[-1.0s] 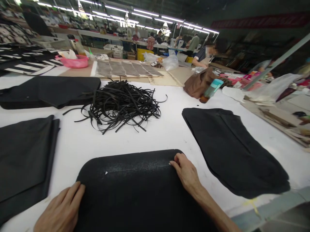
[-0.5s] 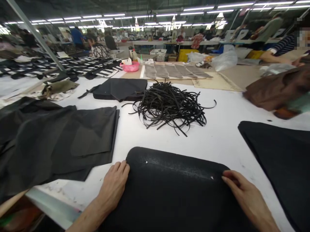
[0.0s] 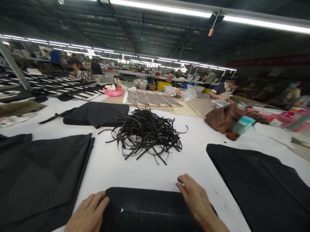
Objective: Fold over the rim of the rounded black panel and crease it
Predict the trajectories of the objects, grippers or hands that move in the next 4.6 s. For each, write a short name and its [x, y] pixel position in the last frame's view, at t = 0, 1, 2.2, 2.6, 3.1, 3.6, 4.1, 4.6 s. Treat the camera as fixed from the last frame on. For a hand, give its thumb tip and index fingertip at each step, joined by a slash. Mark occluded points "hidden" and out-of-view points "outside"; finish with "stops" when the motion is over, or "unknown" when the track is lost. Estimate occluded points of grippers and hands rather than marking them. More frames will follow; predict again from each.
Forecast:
thin black strip: hidden [157, 212] [155, 221] [156, 220] [160, 220] [160, 220] [157, 218] [154, 220]
left hand: [100, 210]/[112, 201] [130, 209]/[128, 216] [122, 214]/[114, 227] [122, 212]/[116, 223] [119, 213]/[117, 221] [118, 213]/[117, 220] [117, 213]/[117, 214] outside/[132, 218]
right hand: [179, 182]/[177, 186] [197, 216]/[196, 224] [199, 219]/[200, 229] [196, 219]/[199, 230] [195, 218]/[201, 231] [195, 217]/[200, 230] [197, 217]/[200, 228] [200, 223]/[199, 228]

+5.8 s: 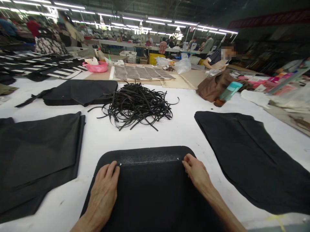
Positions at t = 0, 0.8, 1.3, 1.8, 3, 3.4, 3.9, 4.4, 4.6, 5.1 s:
thin black strip: hidden hidden hidden hidden [139, 154] [144, 159] [149, 162] [149, 163] [151, 164] [153, 162]
left hand: [108, 179]/[118, 167] [137, 177]/[149, 166] [106, 183]/[122, 171] [113, 166]/[123, 162] [147, 161]/[150, 166] [134, 157]/[134, 163] [123, 160]/[121, 165] [120, 167]/[119, 164] [120, 170]/[120, 165] [122, 163]/[122, 164]
right hand: [186, 162]/[187, 165] [160, 174]/[152, 165] [187, 172]/[177, 163] [170, 148]/[169, 150] [159, 162]/[155, 161] [168, 161]/[171, 169] [176, 160]/[177, 167] [182, 159]/[179, 160] [181, 161]/[179, 161] [180, 159]/[180, 162]

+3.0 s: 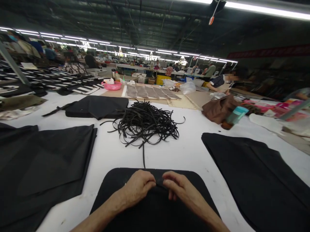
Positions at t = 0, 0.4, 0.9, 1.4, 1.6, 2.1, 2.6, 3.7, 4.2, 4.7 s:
thin black strip: [146, 174] [151, 179] [156, 184] [156, 185] [157, 187] [159, 185] [158, 180] stops
left hand: [154, 183]/[157, 189] [142, 176]/[140, 184] [130, 179]/[126, 184] [127, 186]/[125, 183] [127, 190]/[127, 184] [129, 181]/[128, 184] [127, 180]/[133, 177] [124, 179]/[123, 183] stops
right hand: [166, 186]/[162, 184] [175, 185]/[179, 196] [184, 185]/[185, 194] [190, 185]/[187, 186] [189, 188]/[186, 187] [188, 185]/[188, 189] [189, 182]/[191, 189] [187, 181]/[191, 189] [188, 181]/[193, 192] [186, 179]/[189, 188]

